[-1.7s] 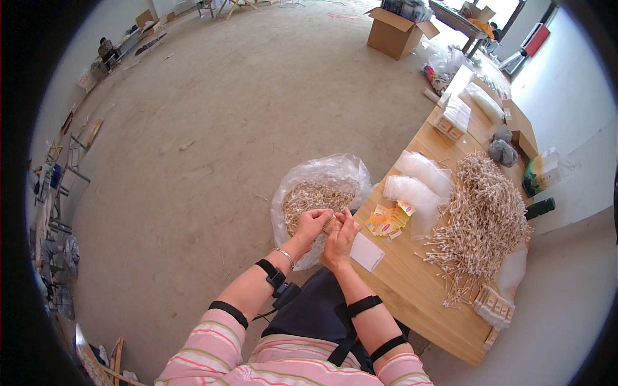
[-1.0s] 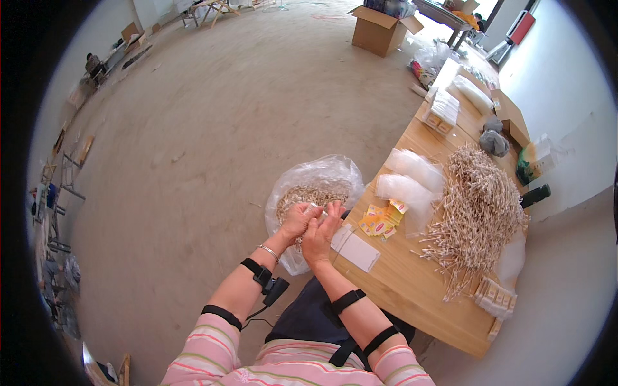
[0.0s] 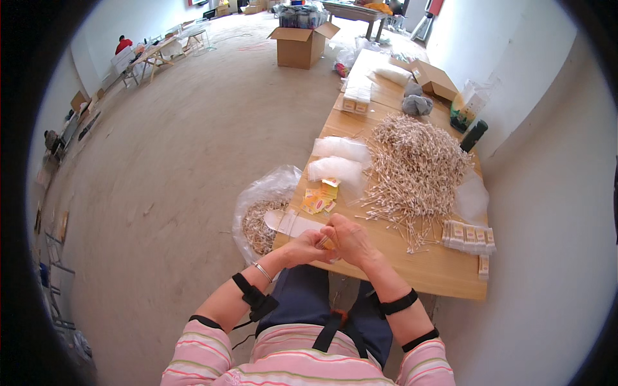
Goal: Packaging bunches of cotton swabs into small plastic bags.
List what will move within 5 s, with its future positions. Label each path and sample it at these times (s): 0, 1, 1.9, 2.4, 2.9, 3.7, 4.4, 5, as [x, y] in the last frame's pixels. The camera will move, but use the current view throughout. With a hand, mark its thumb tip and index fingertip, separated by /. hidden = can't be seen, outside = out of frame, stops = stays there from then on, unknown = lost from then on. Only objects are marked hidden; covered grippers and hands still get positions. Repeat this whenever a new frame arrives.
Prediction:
filled cotton swab packet with yellow label: [327, 241] [341, 248] [348, 252] stops
left hand: [338, 254]/[341, 245] [352, 257]/[355, 254] [356, 263]/[358, 255] [353, 247]/[353, 245] [350, 249]/[350, 252] [348, 252]/[350, 248] stops
right hand: [326, 227]/[331, 228] [353, 247]/[352, 239] [357, 254]/[358, 242] [361, 250]/[362, 249] [358, 253]/[359, 255] [358, 253]/[358, 247] [360, 257]/[361, 250] [353, 253]/[357, 249]

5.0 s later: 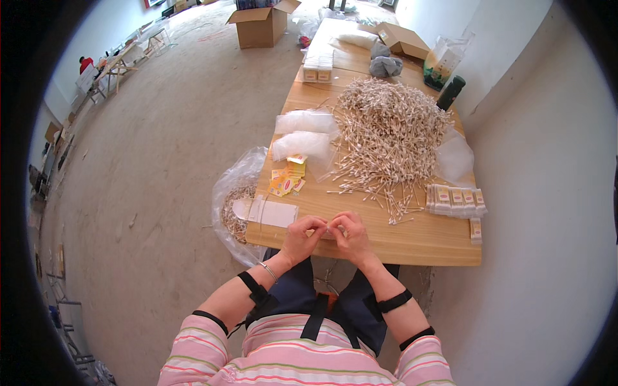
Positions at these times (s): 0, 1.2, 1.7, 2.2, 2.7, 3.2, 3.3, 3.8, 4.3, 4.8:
filled cotton swab packet with yellow label: [327, 232] [334, 230] [331, 231] [332, 229] [336, 234] [445, 223] [466, 230] [477, 229] stops
left hand: [323, 230]/[324, 225] [327, 227]/[324, 227] [328, 226]/[327, 229] [327, 226]/[327, 227] [327, 230]/[328, 228] [307, 220]/[311, 220] [305, 221]/[309, 221] [306, 226]/[307, 225] [311, 228]/[312, 226] [315, 231]/[317, 228]
right hand: [331, 229]/[333, 225] [336, 228]/[339, 227] [335, 228]/[336, 229] [337, 227]/[337, 228] [339, 233]/[341, 230] [450, 232]/[448, 234] [469, 241]/[466, 244] [480, 237]/[477, 239] [462, 218]/[464, 218] [325, 175]/[335, 158]

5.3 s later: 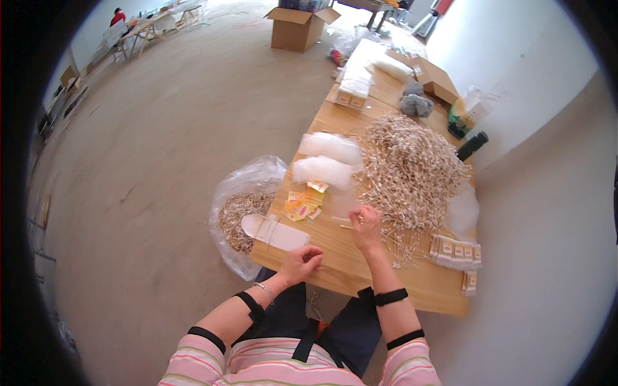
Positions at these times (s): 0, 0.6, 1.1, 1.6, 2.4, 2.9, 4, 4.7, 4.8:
small empty clear plastic bag: [345, 206] [317, 229] [305, 227] [295, 226] [289, 232] [291, 225] [265, 221] [235, 215] [235, 215]
left hand: [321, 258]/[322, 253] [315, 238]/[315, 240] [303, 235]/[301, 237] [292, 236]/[288, 237] [297, 242]/[297, 237] [293, 240]/[293, 238] [275, 234]/[270, 232] [239, 223]/[240, 224] [240, 224]/[241, 225]
right hand: [349, 216]/[351, 215] [328, 252]/[327, 249] [319, 242]/[314, 241] [311, 236]/[310, 241] [302, 236]/[302, 241] [298, 239]/[300, 243] [284, 233]/[287, 233] [255, 217]/[256, 216] [256, 218]/[256, 216]

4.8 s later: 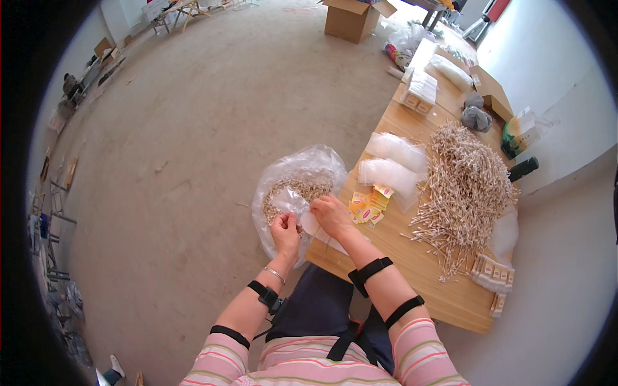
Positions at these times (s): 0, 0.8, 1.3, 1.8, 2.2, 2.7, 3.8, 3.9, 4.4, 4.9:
small empty clear plastic bag: [291, 204] [301, 213] [305, 213] stops
small bunch of cotton swabs: hidden hidden hidden [444, 248] [425, 239] [394, 233] [390, 240] [390, 239] [391, 251] [394, 255]
left hand: [293, 213]/[293, 214] [313, 226]/[309, 225] [316, 227]/[297, 217] [360, 252]/[366, 230] [373, 254]/[384, 233] [379, 256]/[387, 238] [384, 257]/[385, 253] [382, 258]/[384, 253] [383, 258]/[384, 257] [386, 259]/[392, 246]
right hand: [313, 210]/[313, 208] [323, 209]/[323, 210] [325, 210]/[325, 207] [434, 257]/[451, 256] [416, 256]/[422, 250] [402, 236]/[404, 222] [387, 237]/[403, 233] [386, 237]/[403, 234] [400, 247]/[403, 244] [408, 265]/[414, 256]

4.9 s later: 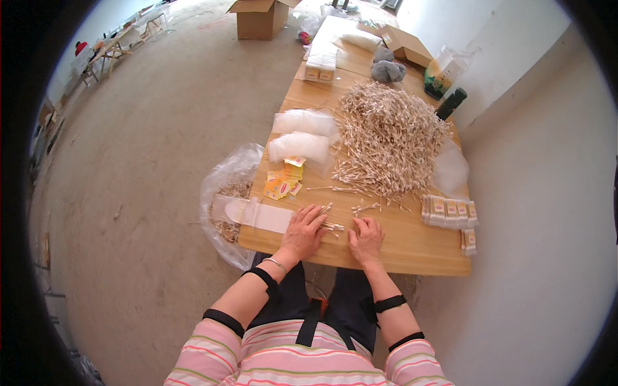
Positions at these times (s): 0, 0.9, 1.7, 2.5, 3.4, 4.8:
small bunch of cotton swabs: [330, 224] [329, 226] [331, 225] [330, 225] [315, 231] [317, 229]
left hand: [324, 230]/[324, 215] [318, 232]/[326, 225] [322, 231]/[324, 214] [320, 231]/[325, 218] [300, 220]/[304, 203] [300, 214]/[304, 202]
right hand: [351, 230]/[354, 219] [336, 214]/[338, 212] [340, 210]/[338, 203] [358, 223]/[358, 221] unknown

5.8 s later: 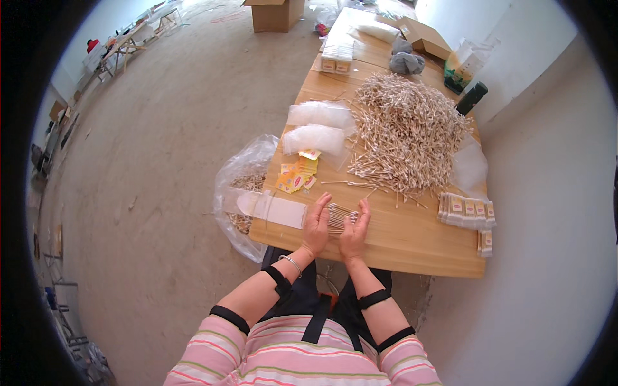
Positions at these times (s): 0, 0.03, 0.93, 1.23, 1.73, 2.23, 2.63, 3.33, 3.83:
small bunch of cotton swabs: [340, 218] [339, 217] [334, 215] [331, 217] [333, 221] [328, 219] stops
left hand: [324, 208]/[326, 195] [323, 207]/[325, 194] [316, 197]/[320, 188] [314, 197]/[319, 188] [315, 196]/[324, 188] [316, 201]/[324, 192] stops
right hand: [350, 219]/[363, 201] [349, 218]/[363, 201] [348, 209]/[349, 198] [342, 215]/[342, 205] [347, 213]/[349, 202] [338, 213]/[346, 197] [317, 236]/[336, 207] [343, 211]/[351, 195] unknown

